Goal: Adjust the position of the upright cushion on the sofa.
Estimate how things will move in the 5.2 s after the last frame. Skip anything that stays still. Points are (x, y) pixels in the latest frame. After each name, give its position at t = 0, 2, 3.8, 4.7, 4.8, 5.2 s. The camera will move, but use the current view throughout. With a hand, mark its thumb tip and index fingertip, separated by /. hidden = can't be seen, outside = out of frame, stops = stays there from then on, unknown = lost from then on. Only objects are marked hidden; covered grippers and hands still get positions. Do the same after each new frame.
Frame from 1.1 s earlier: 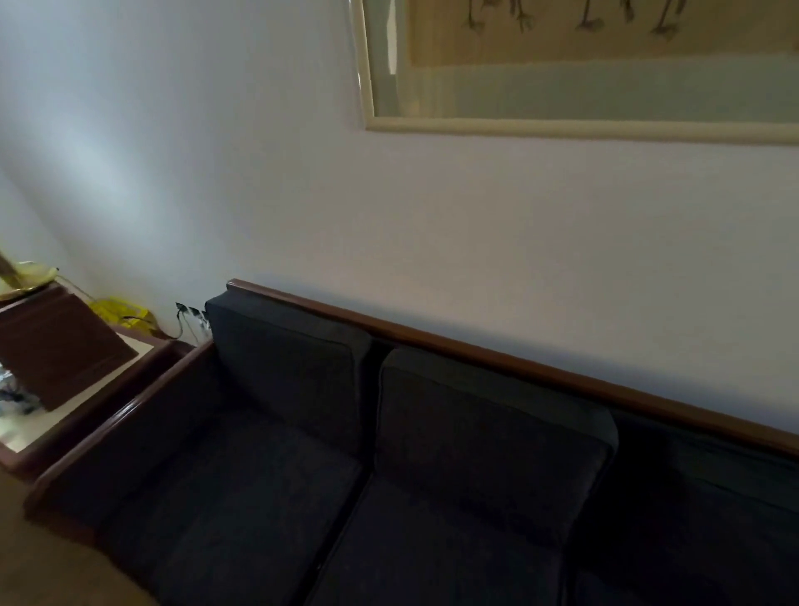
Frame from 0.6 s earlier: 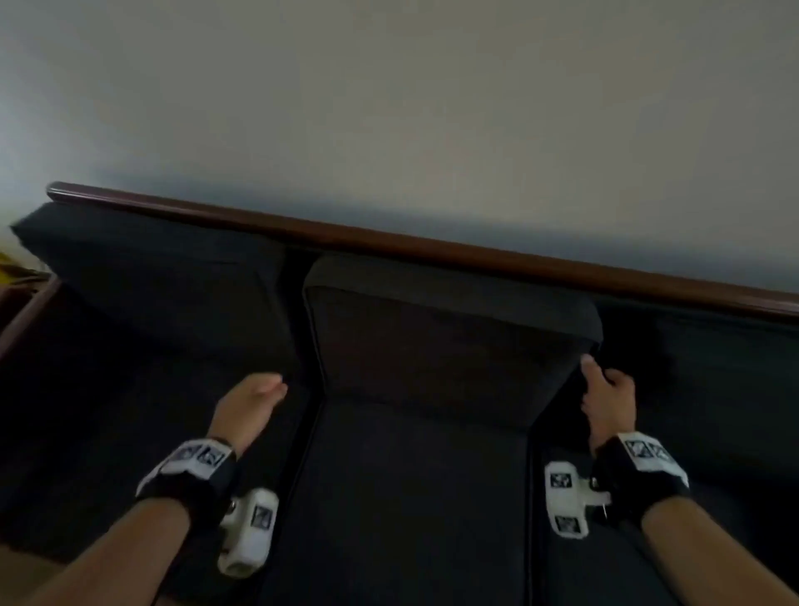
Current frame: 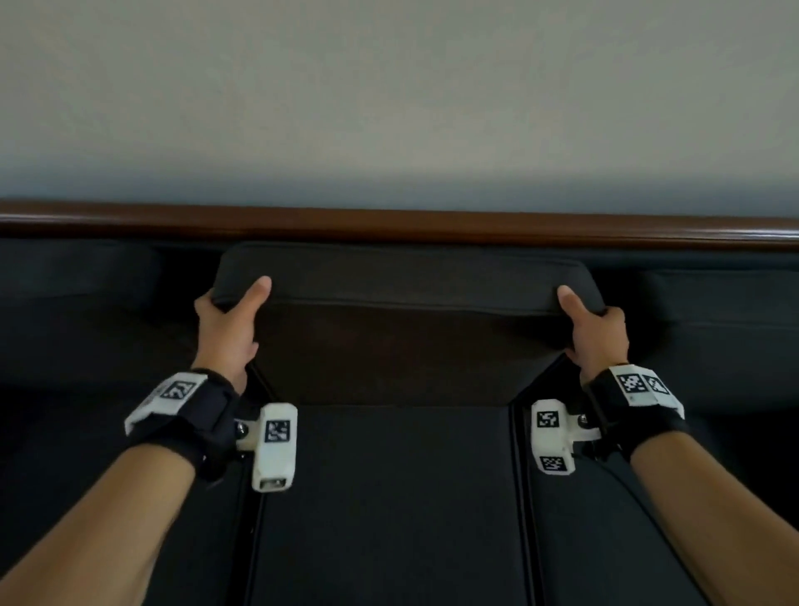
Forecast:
dark grey sofa back cushion: (81, 315) (81, 315) (81, 315) (64, 316) stops

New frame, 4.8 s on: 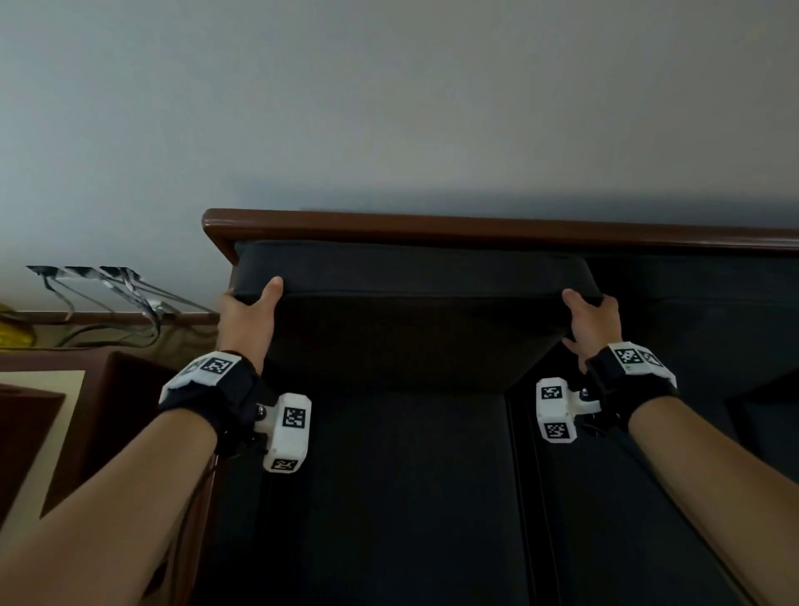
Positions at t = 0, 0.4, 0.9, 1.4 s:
dark grey sofa back cushion: (412, 317) (410, 317) (387, 317) (420, 312)
left hand: (275, 273)/(247, 297) (273, 288)/(243, 299) (249, 291)/(235, 305) (290, 273)/(266, 271)
right hand: (564, 287)/(589, 293) (556, 284)/(579, 294) (546, 289)/(572, 294) (571, 288)/(596, 295)

